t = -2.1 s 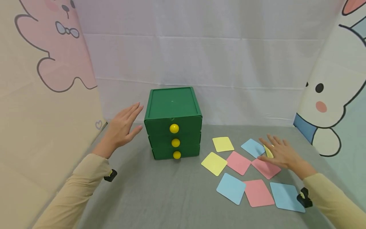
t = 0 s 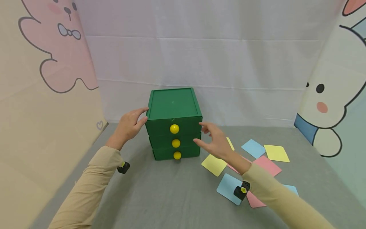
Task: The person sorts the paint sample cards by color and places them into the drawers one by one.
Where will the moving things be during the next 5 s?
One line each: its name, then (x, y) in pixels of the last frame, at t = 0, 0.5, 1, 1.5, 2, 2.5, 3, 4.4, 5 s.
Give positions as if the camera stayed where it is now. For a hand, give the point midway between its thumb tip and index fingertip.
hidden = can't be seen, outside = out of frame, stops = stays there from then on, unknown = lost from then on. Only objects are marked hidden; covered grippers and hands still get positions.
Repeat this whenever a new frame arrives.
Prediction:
green plastic drawer with yellow knob: (174, 127) (174, 127) (174, 127) (174, 126) (174, 126) (174, 128) (174, 135) (173, 148) (174, 148)
right hand: (196, 132) (182, 134) (177, 132) (173, 129) (173, 130) (173, 132) (174, 141) (173, 156) (182, 165)

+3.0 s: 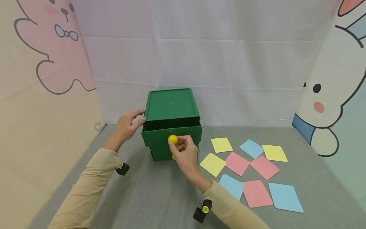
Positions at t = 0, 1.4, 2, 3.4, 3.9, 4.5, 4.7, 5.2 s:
green plastic drawer with yellow knob: (172, 135) (171, 148) stops
light blue paint sample card: (232, 186) (232, 186) (232, 186) (232, 186) (227, 187) (231, 152) (227, 134) (203, 115)
right hand: (171, 141) (171, 156) (180, 166) (234, 189) (235, 181) (240, 145) (237, 126) (212, 108)

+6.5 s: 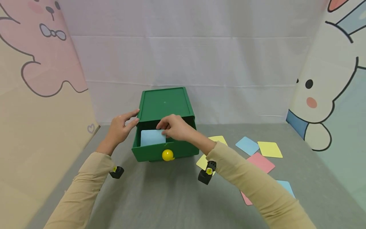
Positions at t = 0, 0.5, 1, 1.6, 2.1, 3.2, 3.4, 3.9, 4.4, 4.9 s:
light blue paint sample card: (287, 187) (287, 187) (287, 187) (287, 187) (287, 187) (287, 187) (282, 191) (282, 192) (283, 180) (262, 158)
right hand: (159, 132) (160, 132) (161, 124) (203, 126) (245, 150) (282, 192) (282, 190) (284, 185) (283, 170) (265, 147)

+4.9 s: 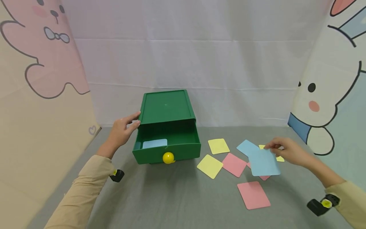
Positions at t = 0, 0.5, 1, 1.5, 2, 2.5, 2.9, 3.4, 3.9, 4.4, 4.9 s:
light blue paint sample card: (264, 163) (233, 139) (202, 125) (172, 131) (166, 136) (164, 139) (165, 140) stops
right hand: (267, 150) (240, 128) (210, 114) (180, 120) (174, 127) (171, 132) (172, 134) (172, 133) (195, 119) (243, 139) (248, 148)

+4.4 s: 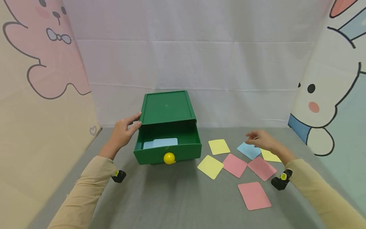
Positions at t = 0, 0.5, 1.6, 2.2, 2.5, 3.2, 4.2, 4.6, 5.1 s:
light blue paint sample card: (249, 151) (249, 151) (249, 149) (249, 146) (249, 140) (235, 126) (197, 117) (182, 129) (177, 136)
right hand: (243, 139) (248, 149) (253, 149) (253, 141) (253, 135) (240, 119) (204, 108) (188, 119) (181, 131)

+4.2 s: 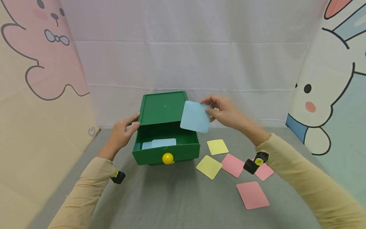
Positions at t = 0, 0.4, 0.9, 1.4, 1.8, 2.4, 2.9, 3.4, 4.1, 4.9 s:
light blue paint sample card: (196, 116) (181, 129) (176, 136) (176, 138) (175, 138) (179, 138) stops
right hand: (202, 108) (186, 119) (180, 131) (180, 135) (180, 133) (182, 128) (190, 122) (198, 130) (184, 156) (166, 160)

